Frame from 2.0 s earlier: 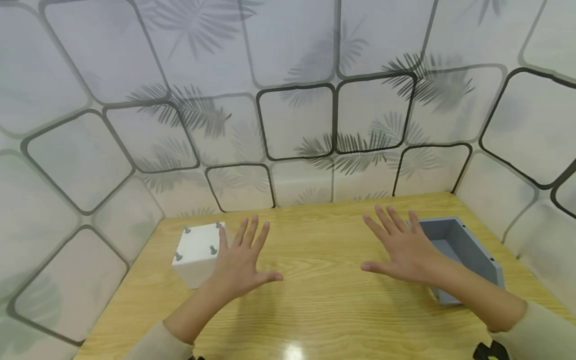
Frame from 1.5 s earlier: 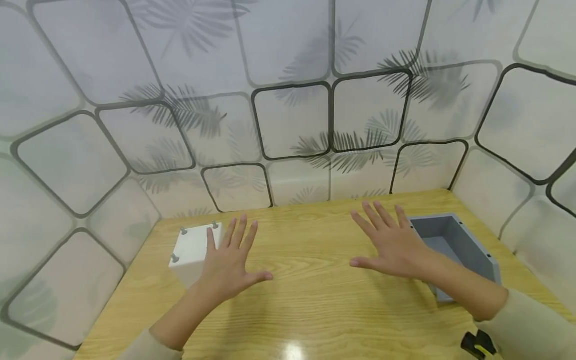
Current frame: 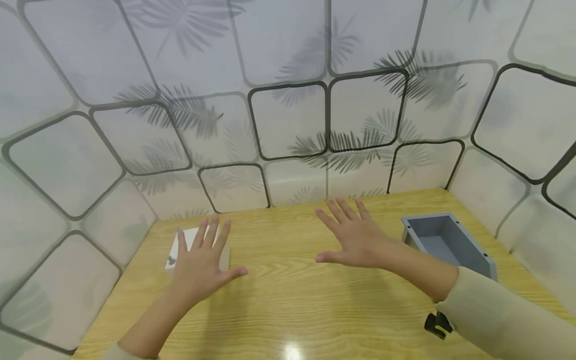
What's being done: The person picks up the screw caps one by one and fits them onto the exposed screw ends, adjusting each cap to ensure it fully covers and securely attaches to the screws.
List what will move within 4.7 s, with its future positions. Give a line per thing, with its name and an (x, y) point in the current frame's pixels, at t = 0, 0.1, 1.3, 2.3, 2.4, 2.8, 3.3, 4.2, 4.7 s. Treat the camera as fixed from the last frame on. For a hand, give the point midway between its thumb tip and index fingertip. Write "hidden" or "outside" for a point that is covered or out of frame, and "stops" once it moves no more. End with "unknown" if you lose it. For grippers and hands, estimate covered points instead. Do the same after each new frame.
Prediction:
left hand: (239, 244) (238, 244) (219, 241) (200, 248) (197, 248) (192, 246) (186, 242) (170, 245) (173, 249)

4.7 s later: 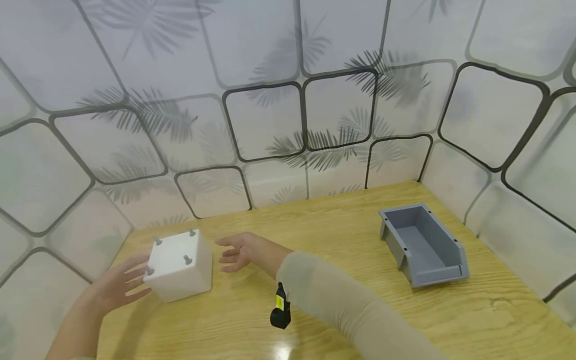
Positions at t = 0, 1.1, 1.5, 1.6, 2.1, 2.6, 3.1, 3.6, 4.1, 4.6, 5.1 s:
left hand: (150, 258) (158, 253) (158, 253) (160, 253) (158, 252) (157, 256) (158, 255) (157, 255) (159, 258) (164, 260) (168, 260)
right hand: (223, 243) (196, 245) (194, 245) (194, 245) (194, 249) (194, 250) (195, 249) (194, 247) (197, 250) (201, 250) (204, 249)

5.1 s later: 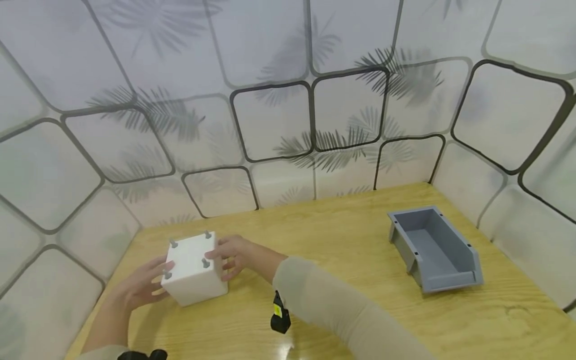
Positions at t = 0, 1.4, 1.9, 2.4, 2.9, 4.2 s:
white box with four screws: (194, 268) (206, 268) (210, 268) (214, 268) (217, 268) (225, 268)
left hand: (175, 261) (184, 259) (188, 259) (192, 259) (196, 258) (204, 258)
right hand: (210, 250) (222, 249) (227, 248) (230, 248) (234, 248) (242, 248)

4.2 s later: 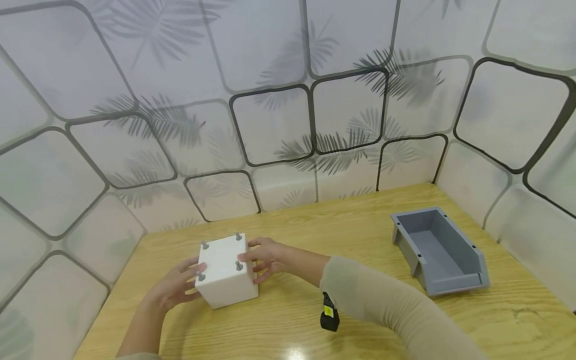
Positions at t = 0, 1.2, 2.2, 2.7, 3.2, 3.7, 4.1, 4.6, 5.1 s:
white box with four screws: (227, 271) (235, 269) (242, 268) (246, 269) (251, 267) (256, 267) (256, 266) (263, 266) (268, 267)
left hand: (206, 261) (215, 260) (222, 259) (224, 260) (229, 258) (233, 257) (235, 257) (241, 256) (245, 256)
right hand: (243, 251) (252, 250) (259, 248) (263, 248) (267, 247) (272, 248) (274, 248) (280, 247) (284, 247)

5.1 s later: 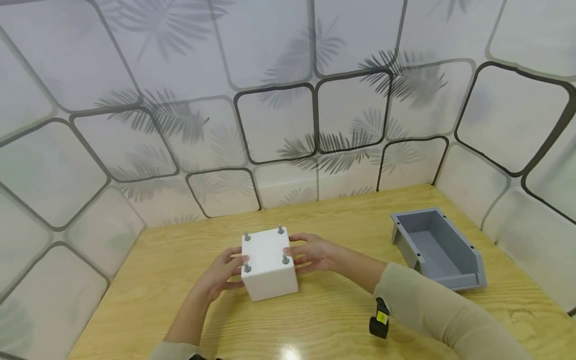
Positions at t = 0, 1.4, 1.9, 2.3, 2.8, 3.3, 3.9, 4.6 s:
white box with four screws: (269, 264) (285, 266) (291, 267) (295, 268) (300, 268) (306, 270) (312, 272) (317, 274)
left hand: (246, 253) (263, 255) (268, 257) (273, 256) (277, 256) (282, 258) (287, 260) (292, 261)
right hand: (286, 245) (302, 246) (308, 248) (312, 249) (317, 249) (323, 250) (329, 253) (334, 253)

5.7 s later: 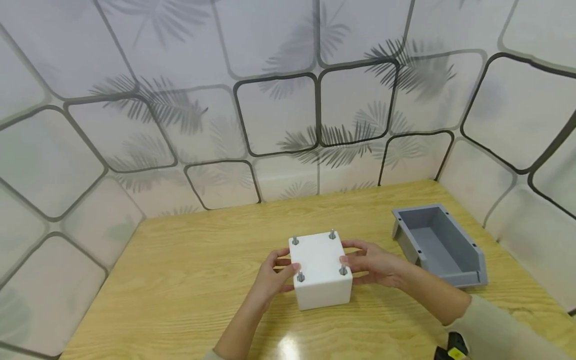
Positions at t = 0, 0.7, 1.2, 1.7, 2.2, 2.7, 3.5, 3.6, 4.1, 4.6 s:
white box with four screws: (320, 270) (322, 271) (324, 273) (326, 273) (330, 274) stops
right hand: (338, 251) (339, 251) (342, 253) (345, 253) (349, 254) (350, 256) (351, 253) (353, 251) (368, 245) (395, 234)

